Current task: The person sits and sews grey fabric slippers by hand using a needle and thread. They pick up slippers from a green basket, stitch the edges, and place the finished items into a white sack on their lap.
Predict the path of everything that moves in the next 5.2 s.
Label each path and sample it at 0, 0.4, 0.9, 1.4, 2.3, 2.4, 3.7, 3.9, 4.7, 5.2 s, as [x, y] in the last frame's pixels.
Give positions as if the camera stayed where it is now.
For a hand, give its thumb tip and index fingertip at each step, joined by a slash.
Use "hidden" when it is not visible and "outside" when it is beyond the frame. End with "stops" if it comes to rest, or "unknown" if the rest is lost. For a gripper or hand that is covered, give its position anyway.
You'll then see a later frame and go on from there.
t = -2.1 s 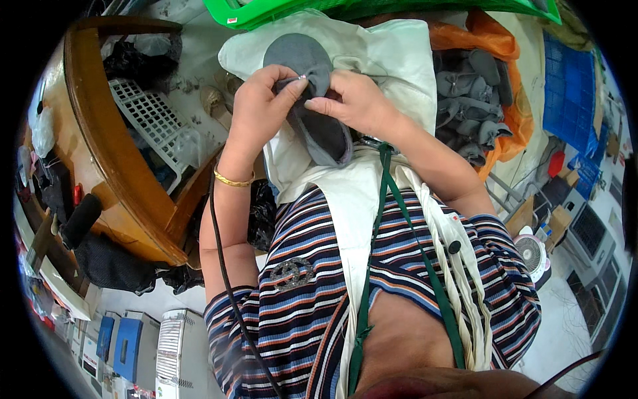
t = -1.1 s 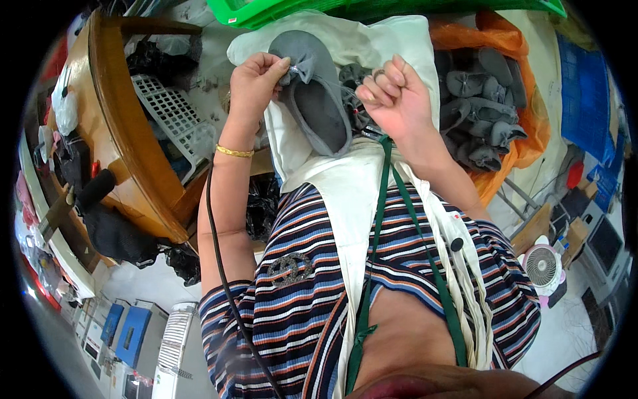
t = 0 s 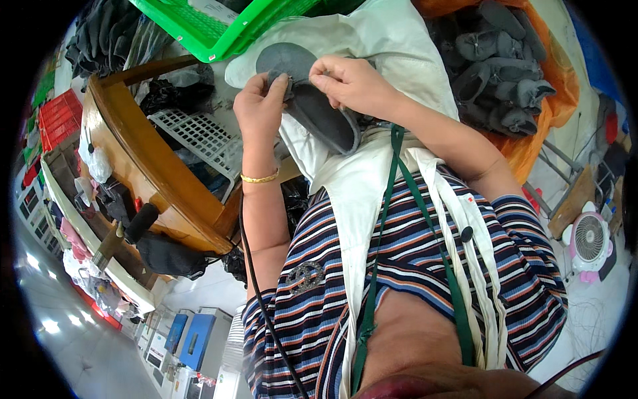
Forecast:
grey fabric slipper with bow: [310, 99] [313, 101] [313, 101] [311, 103] [312, 106] [312, 106] [317, 96] [315, 96] [318, 106] [325, 118]
sewing needle with thread: [303, 81] [303, 82] [301, 78] [297, 80] [295, 78] [294, 79] hidden hidden [278, 30] [323, 36]
left hand: [284, 76]/[281, 78] [287, 76]/[286, 79] [288, 75]/[286, 82] [284, 77]/[286, 88] [281, 80]/[287, 83] [280, 80]/[287, 84] [289, 71]/[289, 77] [285, 71]/[282, 77] [299, 87]/[281, 71] [311, 62]/[304, 45]
right hand: [315, 81]/[317, 83] [315, 85]/[315, 81] [314, 83]/[315, 78] [308, 89]/[309, 81] [310, 84]/[306, 80] [310, 84]/[306, 79] outside unknown

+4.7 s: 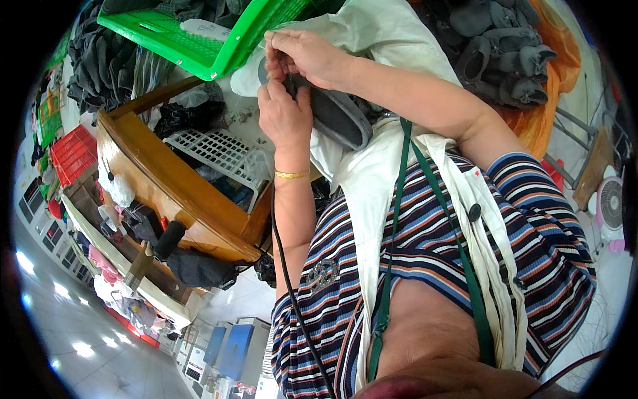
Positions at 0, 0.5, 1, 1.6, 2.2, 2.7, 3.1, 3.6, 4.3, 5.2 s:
grey fabric slipper with bow: [324, 105] [332, 115] [335, 110] [358, 102] [352, 97] [370, 97] [373, 101] [375, 108] [369, 103] [366, 105]
sewing needle with thread: [269, 40] [311, 38] [362, 42] [398, 51] [422, 70] [466, 74] [437, 79] [382, 66] [373, 62] hidden
left hand: [302, 89]/[282, 77] [310, 64]/[299, 49] [334, 63]/[337, 54] [349, 67]/[345, 68] [370, 72]/[362, 80] [377, 85]/[371, 89] [376, 85]/[372, 91] [380, 91]/[376, 97] [375, 83]/[370, 89] [367, 81]/[363, 90]
right hand: [266, 37]/[275, 56] [301, 36]/[308, 52] [360, 50]/[354, 65] [396, 55]/[396, 49] [414, 91]/[425, 87] [458, 93]/[461, 87] [433, 93]/[432, 86] [383, 86]/[384, 84] [375, 79]/[375, 78] [372, 79]/[373, 75]

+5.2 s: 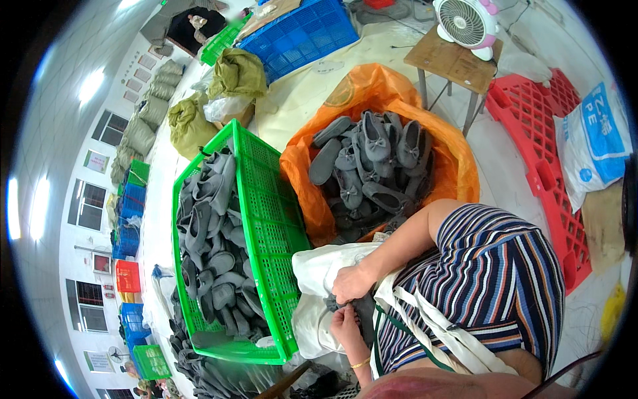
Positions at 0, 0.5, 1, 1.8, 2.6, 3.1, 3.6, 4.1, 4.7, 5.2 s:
grey fabric slipper with bow: [363, 313] [362, 315] [355, 316] [355, 316] [344, 318] [349, 318] [357, 324] [354, 316] [358, 316] [359, 308]
sewing needle with thread: hidden hidden [337, 221] [363, 178] [347, 298] [339, 311] [338, 318] [331, 268] [320, 195] [326, 251]
left hand: [348, 305]/[353, 310] [347, 305]/[350, 306] [344, 321]/[347, 321] [345, 313]/[339, 320] [342, 315]/[350, 317] [349, 319]/[353, 319] [343, 316]/[345, 315] [344, 315]/[345, 315] [347, 314]/[346, 315] [348, 309]/[348, 311]
right hand: [352, 300]/[351, 296] [346, 309]/[345, 308] [337, 218]/[342, 218] [364, 166]/[368, 167] [354, 303]/[350, 299] [342, 308]/[340, 307] [342, 314]/[340, 314] [306, 209]/[308, 209] [319, 197]/[321, 197] [300, 157]/[301, 160]

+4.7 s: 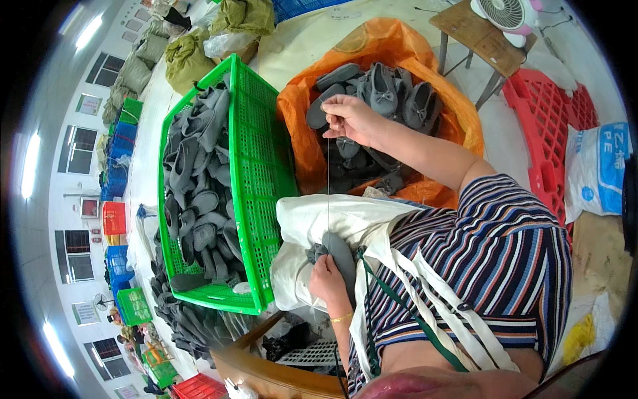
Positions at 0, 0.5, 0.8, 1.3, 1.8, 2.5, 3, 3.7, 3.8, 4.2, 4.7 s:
grey fabric slipper with bow: [341, 261] [344, 253] [343, 255] [342, 262] [342, 260] [352, 263] [354, 263] [338, 258] [339, 257] [341, 258] [331, 258]
sewing needle with thread: [325, 106] [319, 176] [316, 215] [326, 233] hidden hidden hidden [345, 225] [349, 218] [339, 152] [343, 161]
small metal thread snips: [360, 247] [360, 247] [360, 247] [360, 247] [342, 246] [333, 249] [331, 256] [344, 268] stops
left hand: [329, 257]/[327, 258] [331, 251]/[330, 254] [327, 250]/[326, 252] [321, 250]/[322, 251] [321, 252]/[324, 251] [331, 252]/[334, 250] [333, 251]/[336, 250] [352, 260]/[349, 259] [351, 264]/[350, 263] [338, 257]/[347, 255] [346, 258]/[342, 250]
right hand: [324, 108]/[325, 109] [315, 48]/[315, 53] [321, 209]/[320, 207] [342, 247]/[342, 232] [356, 241]/[348, 237] [342, 243]/[337, 236] [344, 244]/[340, 237] [357, 229]/[353, 225] [357, 224]/[357, 219] [348, 152]/[345, 153] [341, 242]/[345, 230]

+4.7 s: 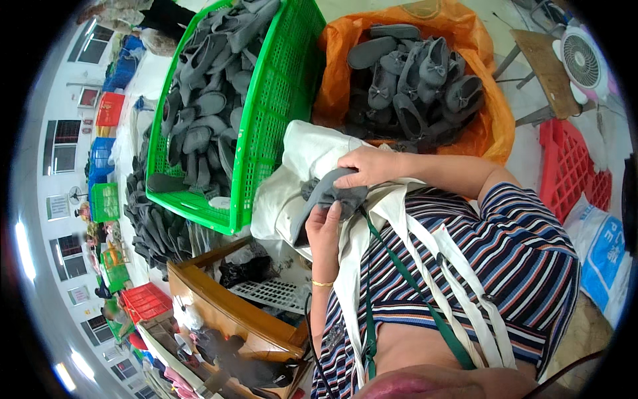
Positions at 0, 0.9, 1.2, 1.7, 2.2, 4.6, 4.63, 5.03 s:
sewing needle with thread: [372, 106] [372, 124] [351, 142] [327, 185] [306, 200] hidden hidden hidden
grey fabric bow with red bead: hidden hidden [326, 208] [311, 211] [317, 214] [315, 226] [315, 226] [325, 229]
left hand: [340, 205]/[338, 195] [310, 208]/[309, 206] [315, 208]/[310, 206] [302, 209]/[302, 213] [318, 218]/[306, 207] [319, 231]/[310, 225] [320, 230]/[310, 223] [331, 230]/[322, 225]
right hand: [341, 187]/[348, 177] [376, 120]/[373, 127] [353, 141]/[352, 145] [331, 189]/[331, 184] [320, 209]/[316, 203] [325, 217]/[326, 219] [326, 216]/[327, 217] [320, 223]/[328, 220]

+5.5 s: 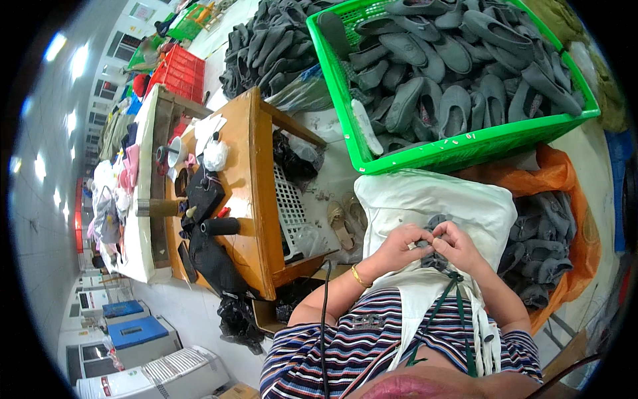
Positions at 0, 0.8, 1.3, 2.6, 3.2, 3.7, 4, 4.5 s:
grey fabric bow with red bead: [426, 240] [431, 236] [433, 234] [435, 229] [432, 222] [437, 212] [531, 158] [479, 197]
left hand: [430, 250]/[431, 242] [431, 238]/[431, 233] [429, 241]/[428, 234] [434, 234]/[433, 229] [434, 226]/[433, 225] [424, 222]/[430, 219] [404, 183]/[410, 183] [418, 90]/[418, 91]
right hand: [435, 242]/[435, 236] [436, 244]/[438, 236] [440, 241]/[445, 233] [495, 204]/[493, 212] [492, 215]/[493, 209] [457, 208]/[461, 210] [541, 169]/[533, 168] [486, 203]/[489, 208]

